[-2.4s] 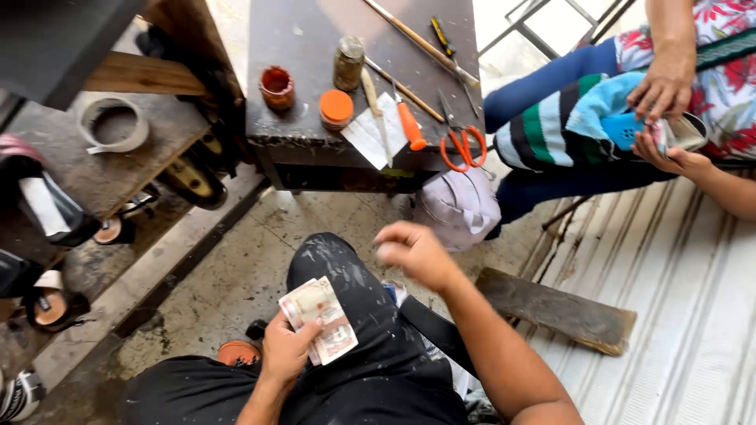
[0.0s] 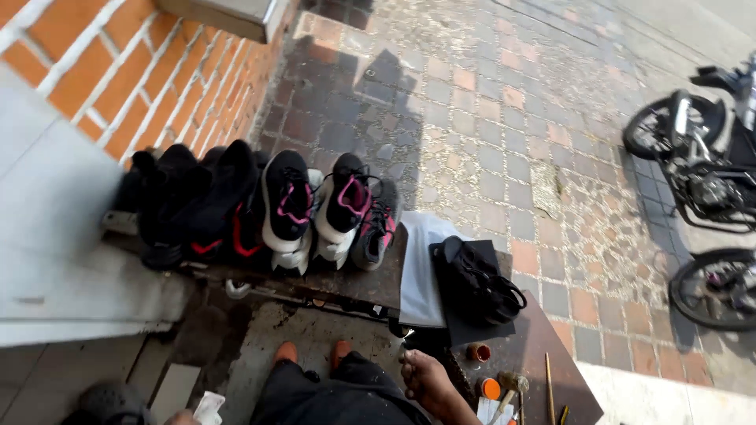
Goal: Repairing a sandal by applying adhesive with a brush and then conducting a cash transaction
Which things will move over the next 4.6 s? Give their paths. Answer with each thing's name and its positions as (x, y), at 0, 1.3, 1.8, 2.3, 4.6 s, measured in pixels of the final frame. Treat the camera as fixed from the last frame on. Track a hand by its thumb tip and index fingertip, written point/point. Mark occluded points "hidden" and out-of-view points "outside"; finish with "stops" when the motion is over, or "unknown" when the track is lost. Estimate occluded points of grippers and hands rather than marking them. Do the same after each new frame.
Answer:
right hand: (404, 357)/(406, 363) (92, 376)/(103, 369) outside outside outside

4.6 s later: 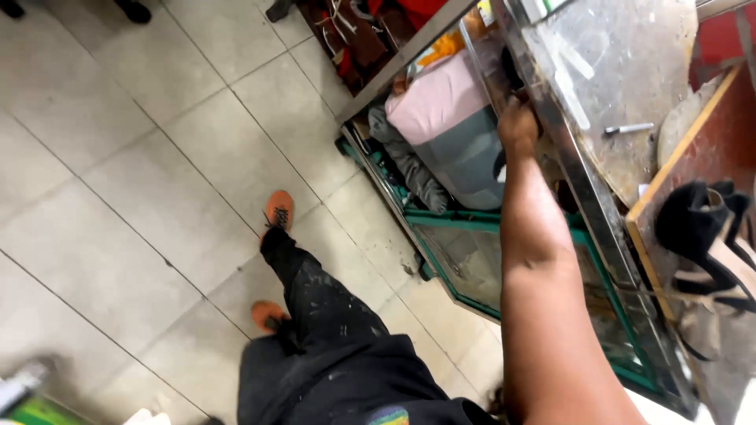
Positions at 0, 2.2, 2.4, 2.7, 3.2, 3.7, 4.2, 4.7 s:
stack of banknotes: hidden (430, 419) outside outside outside outside outside (749, 385)

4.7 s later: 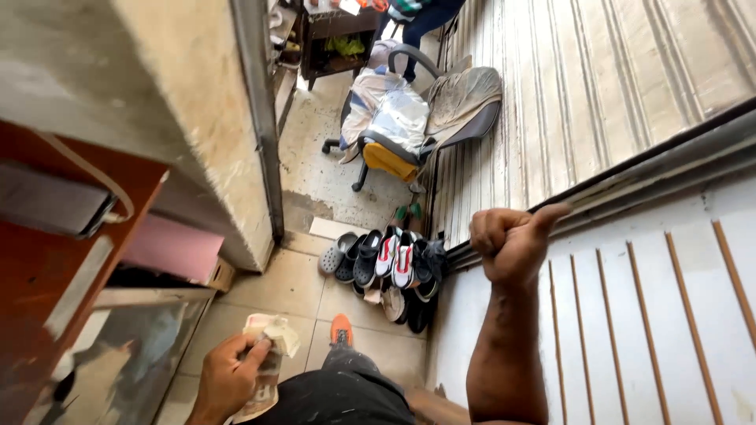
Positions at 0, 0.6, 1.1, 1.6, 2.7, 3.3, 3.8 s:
stack of banknotes: (267, 354) (324, 283) (313, 275) (287, 251) (286, 302) (237, 349) (229, 369)
single pale banknote: hidden hidden hidden (377, 262) (313, 259) hidden hidden
left hand: (265, 342)/(266, 358) (321, 301)/(323, 297) (313, 284)/(312, 280) (292, 261)/(272, 226) (279, 290)/(284, 299) (236, 340)/(229, 335) (238, 378)/(218, 368)
right hand: (562, 211)/(502, 249) (346, 281)/(345, 274) (332, 263)/(333, 257) (366, 242)/(366, 237) (313, 259)/(322, 271) (260, 378)/(261, 352) (246, 351)/(223, 336)

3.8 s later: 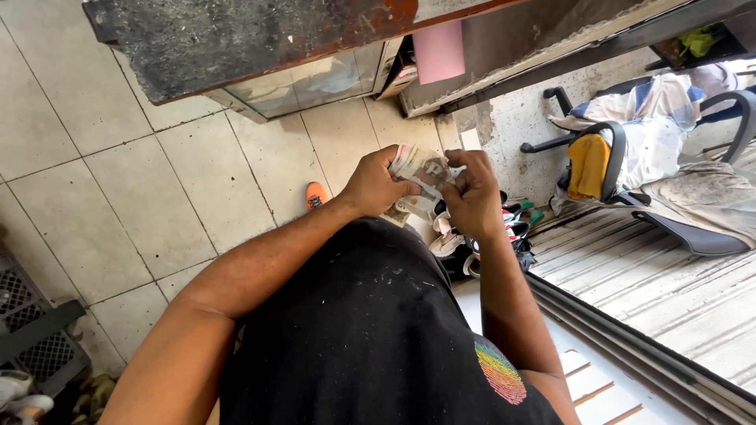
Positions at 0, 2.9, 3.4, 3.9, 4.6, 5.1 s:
stack of banknotes: (421, 179) (447, 149) (444, 143) (473, 153) (477, 138) (488, 197)
right hand: (443, 184)/(450, 157) (454, 164)/(449, 150) (457, 177)/(453, 165) (472, 145)/(485, 151) (494, 165)/(506, 170) (522, 180)/(515, 146)

